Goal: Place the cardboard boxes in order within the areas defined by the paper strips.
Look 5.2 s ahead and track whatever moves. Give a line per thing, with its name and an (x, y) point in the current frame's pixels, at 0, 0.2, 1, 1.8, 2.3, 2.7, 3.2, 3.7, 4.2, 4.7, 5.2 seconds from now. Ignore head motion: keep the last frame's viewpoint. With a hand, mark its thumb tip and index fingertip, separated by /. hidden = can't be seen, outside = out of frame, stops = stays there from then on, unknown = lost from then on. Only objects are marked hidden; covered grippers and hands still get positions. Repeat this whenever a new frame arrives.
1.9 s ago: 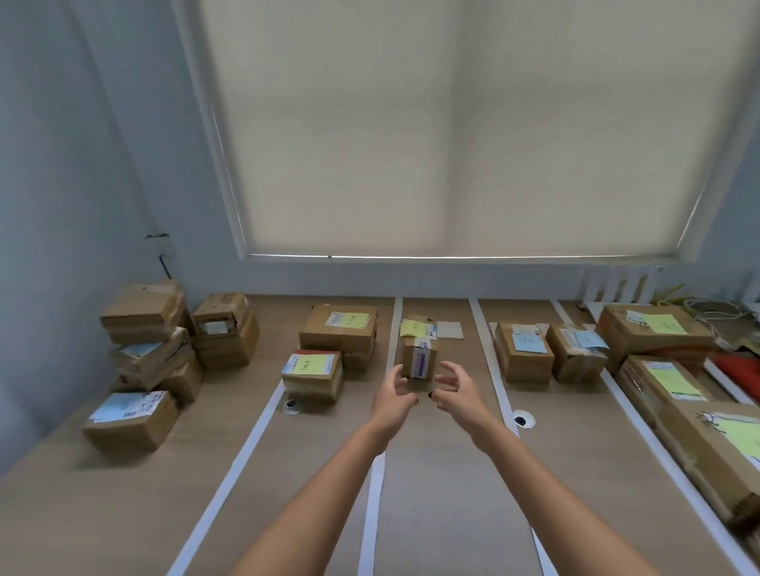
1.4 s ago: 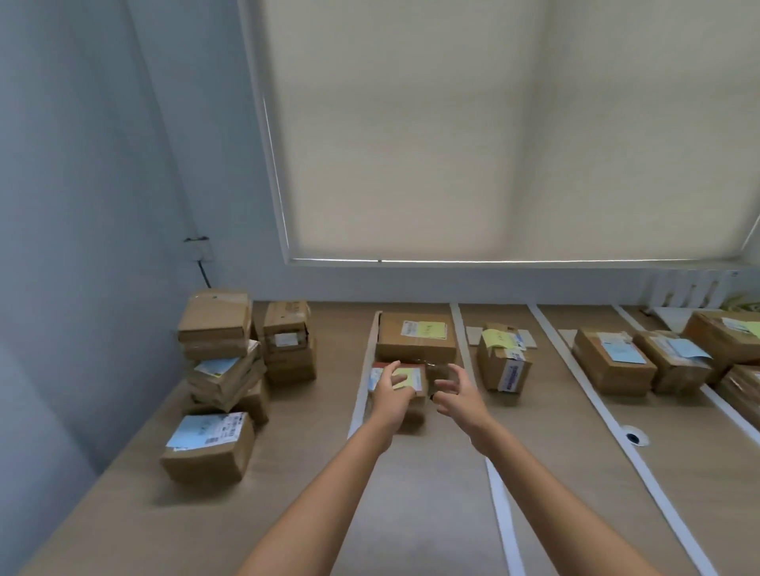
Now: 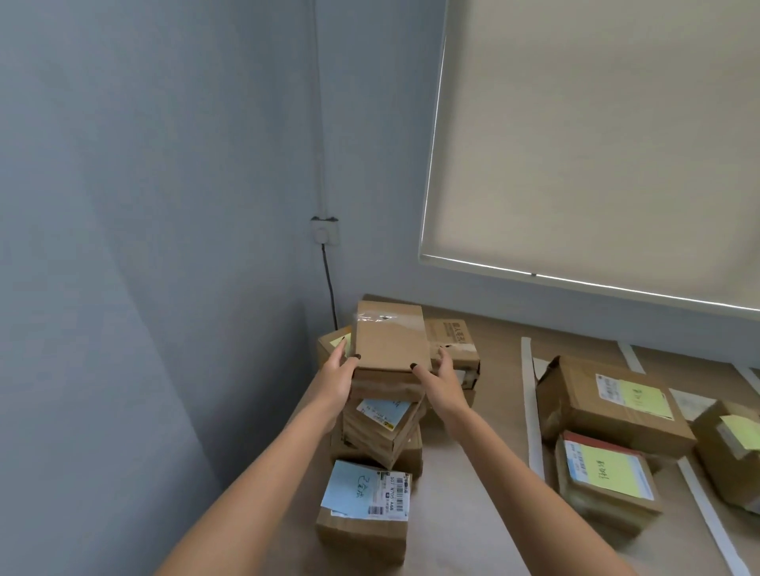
taped square cardboard box with green note: (389, 348) (391, 348) (562, 399) (630, 447) (614, 487) (627, 508) outside outside outside hidden hidden
left hand: (354, 354)/(343, 336) (362, 351)/(357, 339) (535, 405)/(515, 372) (577, 416)/(575, 398) (587, 469)/(553, 414) (592, 484)/(561, 437) outside outside outside unknown
right hand: (414, 363)/(439, 343) (407, 365)/(418, 350) (601, 446)/(620, 413) (707, 505)/(706, 466) (680, 509)/(709, 450) (695, 534)/(724, 479) outside outside outside unknown

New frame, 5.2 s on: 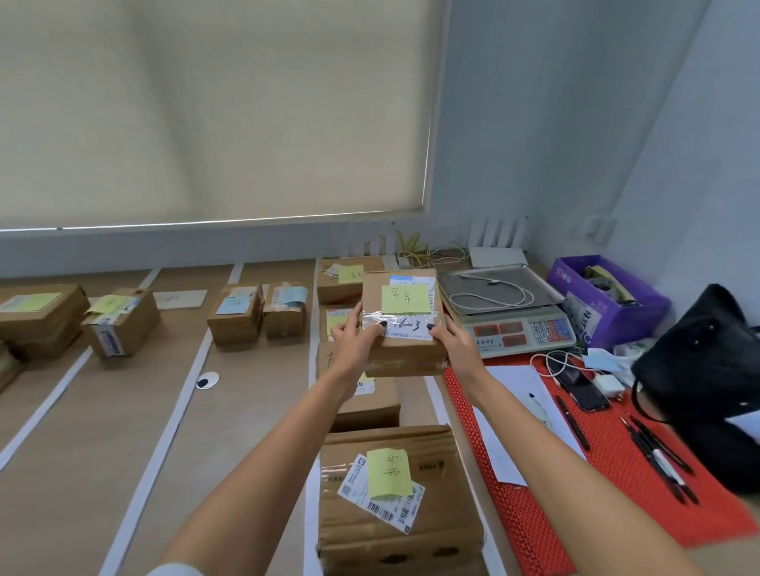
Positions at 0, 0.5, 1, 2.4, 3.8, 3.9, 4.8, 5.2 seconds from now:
taped square cardboard box with green note: (404, 322) (408, 299) (391, 305) (394, 325) stops
left hand: (381, 323)/(362, 300) (390, 298)/(374, 281) (375, 304)/(368, 292) (332, 300)/(317, 278) (37, 329)/(43, 297) outside outside outside
right hand: (431, 327)/(424, 313) (434, 301)/(430, 293) (409, 308)/(410, 300) (362, 298)/(365, 275) (80, 334)/(94, 307) (45, 341)/(62, 312) outside outside

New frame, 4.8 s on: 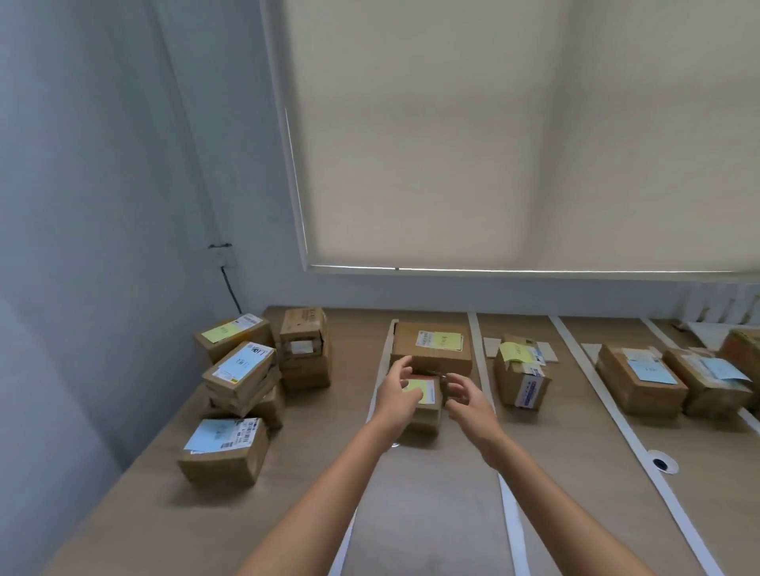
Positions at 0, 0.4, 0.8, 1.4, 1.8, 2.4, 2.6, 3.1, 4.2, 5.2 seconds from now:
wide cardboard box with blue note and barcode label: (224, 450) (224, 450) (224, 450) (232, 451) (241, 457) (405, 446) (429, 444) (515, 442) (690, 437) (685, 433)
left hand: (415, 391)/(411, 355) (318, 386)/(317, 357) (212, 429)/(218, 404) (187, 457)/(201, 445) (197, 459)/(209, 447) (368, 460)/(372, 440) (394, 455)/(395, 432) (491, 450)/(486, 427) (695, 438)/(668, 423) (682, 433)/(649, 408)
right hand: (445, 401)/(444, 374) (355, 398)/(359, 374) (261, 434)/(270, 413) (230, 456)/(240, 439) (241, 463)/(254, 444) (429, 470)/(427, 441) (458, 469)/(452, 439) (556, 473)/(549, 439) (753, 459)/(741, 439) outside/(759, 424)

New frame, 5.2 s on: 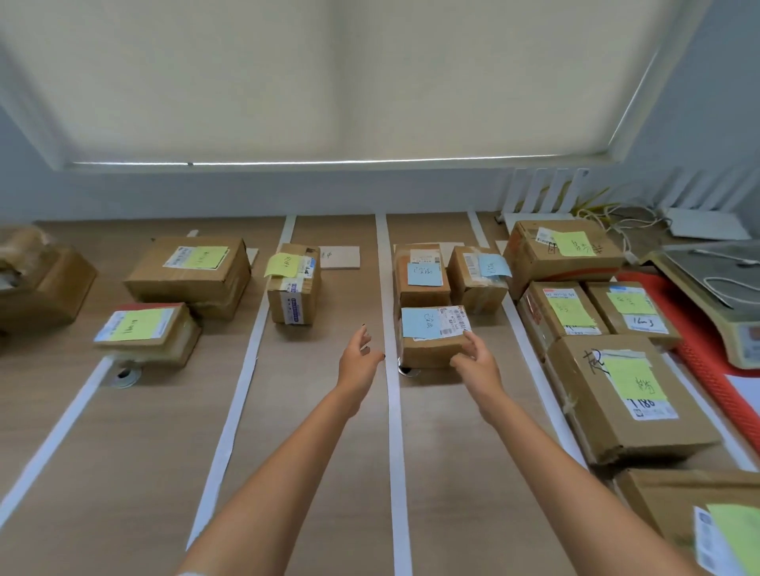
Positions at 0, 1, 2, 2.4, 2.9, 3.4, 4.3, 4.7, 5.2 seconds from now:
narrow cardboard box with blue note: outside outside outside outside outside outside outside (113, 382) (255, 373)
left hand: (378, 351)/(363, 325) (58, 406)/(64, 349) outside outside outside outside outside (54, 397)/(68, 362) (220, 379)/(222, 352)
right hand: (453, 358)/(465, 330) (85, 413)/(115, 349) outside outside outside outside outside (109, 399)/(143, 372) (260, 389)/(281, 375)

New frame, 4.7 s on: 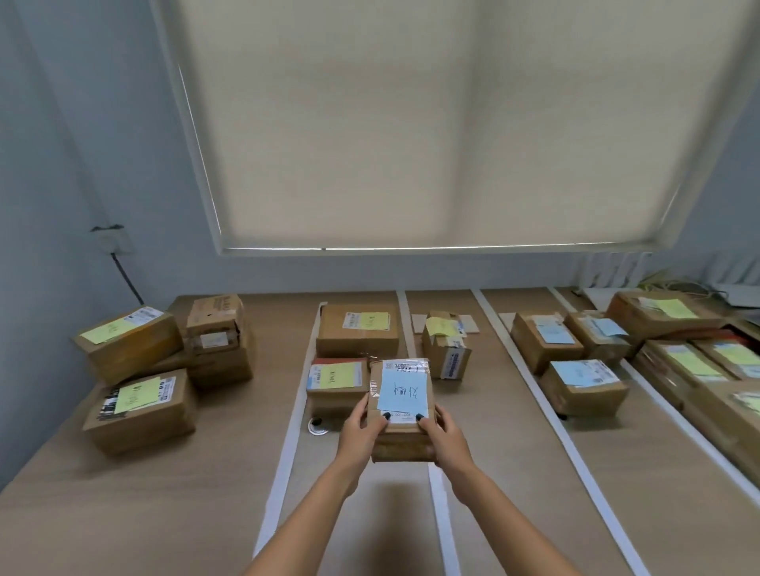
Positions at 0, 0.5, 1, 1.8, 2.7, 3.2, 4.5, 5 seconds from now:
narrow cardboard box with blue note: (401, 407) (489, 405) (515, 358) (494, 338) stops
left hand: (386, 413)/(374, 389) (481, 405)/(464, 387) (507, 361)/(494, 346) (494, 341)/(472, 331) (493, 345)/(470, 318) (367, 378)/(360, 347) (121, 375)/(121, 350) (91, 419)/(82, 406)
right hand: (419, 416)/(425, 399) (511, 415)/(515, 405) (533, 366)/(534, 359) (513, 344)/(514, 338) (515, 348)/(522, 318) (388, 377)/(399, 341) (157, 374)/(178, 343) (159, 399)/(188, 379)

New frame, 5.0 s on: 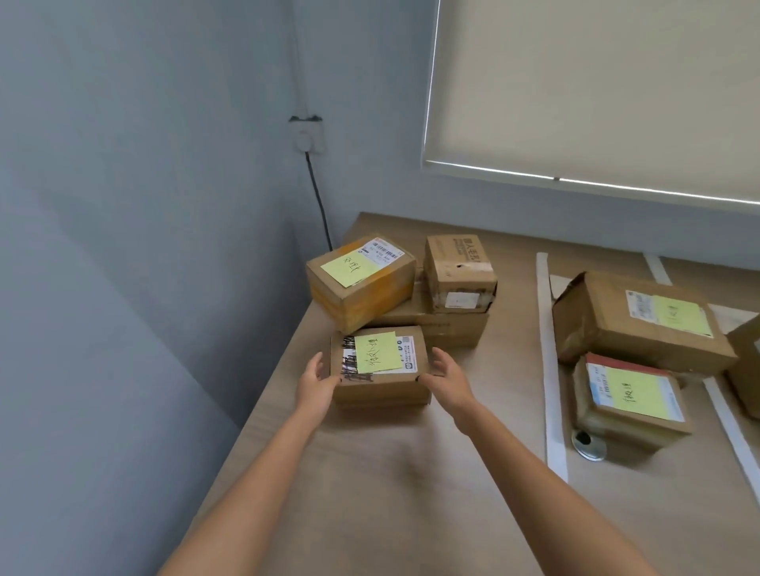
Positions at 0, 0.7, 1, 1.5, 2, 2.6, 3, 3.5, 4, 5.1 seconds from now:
cardboard box with green note and scribbled label: (380, 366) (397, 393) (454, 400) (527, 451) (564, 477) (670, 511) (664, 491) (664, 484) stops
left hand: (337, 377)/(320, 353) (361, 407)/(351, 381) (410, 417)/(395, 378) (475, 468)/(458, 416) (517, 495)/(496, 443) (649, 524)/(609, 480) (656, 496)/(619, 458) (641, 479)/(596, 440) (689, 495)/(644, 428) (352, 374)/(352, 336)
right hand: (414, 375)/(434, 349) (433, 412)/(438, 384) (505, 438)/(511, 401) (590, 515)/(605, 473) (633, 530)/(647, 495) (753, 556)/(753, 526) (732, 528)/(736, 505) outside outside (426, 396)/(443, 355)

